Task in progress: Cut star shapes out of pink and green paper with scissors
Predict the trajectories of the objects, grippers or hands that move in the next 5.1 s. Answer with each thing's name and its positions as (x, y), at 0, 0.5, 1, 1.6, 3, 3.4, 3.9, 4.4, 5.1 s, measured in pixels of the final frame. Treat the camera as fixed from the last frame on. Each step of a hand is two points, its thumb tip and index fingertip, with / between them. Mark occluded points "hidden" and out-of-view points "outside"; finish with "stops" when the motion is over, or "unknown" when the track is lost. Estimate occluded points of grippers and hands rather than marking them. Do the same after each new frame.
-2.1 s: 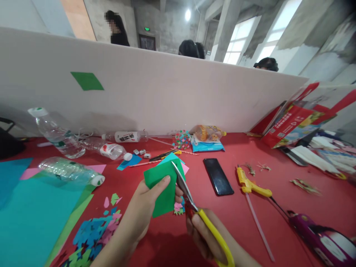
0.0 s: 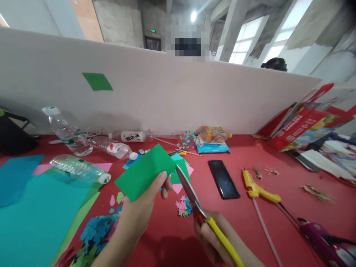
yellow-handled scissors: (204, 216) (206, 223) (205, 222) (204, 221) (202, 222) (203, 223) (204, 223) (205, 222) (207, 222)
green paper sheet: (146, 172) (142, 171) (148, 164) (155, 156) (159, 156) (158, 156) (158, 156) (150, 161) (152, 161)
right hand: (201, 224)/(202, 239) (203, 233)/(206, 246) (203, 230)/(205, 248) (199, 230)/(201, 244) (202, 234)/(203, 245) (202, 234)/(202, 243) (201, 234)/(200, 240) (206, 232)/(202, 243) (207, 233)/(206, 244)

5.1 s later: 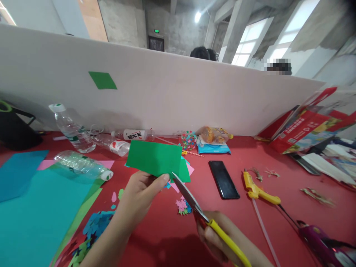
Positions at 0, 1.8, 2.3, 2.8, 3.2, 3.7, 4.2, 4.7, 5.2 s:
green paper sheet: (155, 158) (151, 167) (159, 155) (169, 148) (177, 153) (178, 156) (183, 154) (186, 160) (186, 162)
left hand: (170, 175)/(164, 191) (173, 175)/(171, 184) (166, 170)/(159, 184) (168, 170)/(168, 181) (166, 172)/(161, 182) (164, 173)/(158, 184) (168, 170)/(167, 178) (166, 173)/(165, 179) (166, 173)/(163, 179)

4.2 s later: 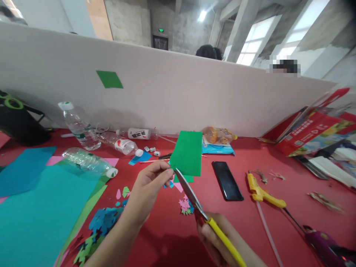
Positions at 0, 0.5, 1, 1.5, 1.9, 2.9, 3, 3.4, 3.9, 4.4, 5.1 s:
yellow-handled scissors: (205, 217) (206, 219) (206, 220) (206, 220) (205, 219) (208, 221) (208, 221) (208, 218) (208, 218) (197, 218) (196, 214)
green paper sheet: (187, 154) (191, 160) (190, 162) (191, 164) (190, 164) (185, 166) (185, 166) (185, 157) (175, 150) (158, 144) (161, 145)
left hand: (172, 170)/(171, 177) (170, 172)/(169, 178) (170, 173)/(168, 179) (172, 174)/(169, 180) (171, 175)/(168, 181) (167, 170)/(163, 178) (168, 170)/(163, 178) (168, 168)/(166, 176) (167, 169)/(164, 178) (154, 165)/(151, 174) (156, 167)/(151, 175)
right hand: (204, 226)/(201, 237) (205, 230)/(204, 240) (204, 226)/(205, 240) (204, 230)/(198, 232) (205, 228)/(204, 241) (208, 230)/(208, 241) (208, 230)/(209, 242) (209, 230)/(207, 241) (208, 229)/(205, 242) (192, 226)/(191, 242) (194, 223)/(193, 238)

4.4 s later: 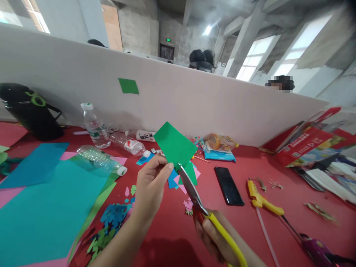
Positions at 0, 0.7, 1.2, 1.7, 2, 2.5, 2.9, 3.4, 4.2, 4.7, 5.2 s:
yellow-handled scissors: (206, 213) (206, 208) (208, 210) (208, 209) (206, 209) (211, 209) (208, 203) (204, 208) (209, 210) stops
green paper sheet: (174, 145) (176, 146) (179, 147) (181, 148) (182, 151) (186, 168) (191, 149) (191, 150) (200, 177) (205, 173) (201, 180)
left hand: (170, 164)/(167, 171) (171, 165)/(167, 171) (174, 165)/(171, 171) (173, 164)/(170, 170) (172, 161)/(169, 170) (174, 168)/(170, 175) (180, 162)/(177, 171) (181, 164)/(178, 170) (176, 165)/(174, 171) (181, 164)/(179, 172) (177, 166)/(175, 172)
right hand: (203, 218)/(200, 235) (206, 214)/(202, 231) (208, 212)/(206, 231) (208, 214)/(207, 232) (206, 213)/(204, 227) (208, 215)/(216, 231) (204, 205)/(204, 227) (197, 208)/(199, 220) (206, 214)/(203, 224) (206, 212)/(203, 228) (204, 214)/(206, 228)

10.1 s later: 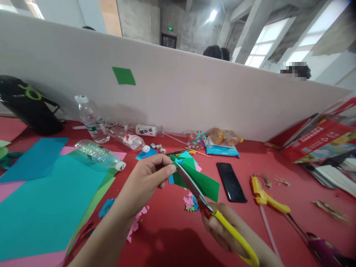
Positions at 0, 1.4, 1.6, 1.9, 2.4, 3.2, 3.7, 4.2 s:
yellow-handled scissors: (212, 211) (209, 209) (206, 208) (205, 209) (219, 189) (250, 166) (248, 165) (256, 164)
green paper sheet: (200, 182) (199, 156) (198, 154) (198, 156) (189, 160) (218, 172) (218, 174) (224, 173)
left hand: (176, 165)/(172, 174) (176, 164)/(175, 168) (177, 163)/(175, 167) (176, 163)/(175, 168) (174, 168)/(169, 170) (193, 200)/(194, 203) (190, 198)/(189, 203) (191, 205)/(192, 192)
right hand: (209, 219)/(212, 230) (205, 214)/(203, 231) (204, 214)/(203, 231) (205, 213)/(202, 230) (207, 184)/(207, 204) (229, 171)/(237, 181) (228, 171)/(238, 184) (234, 172)/(245, 184)

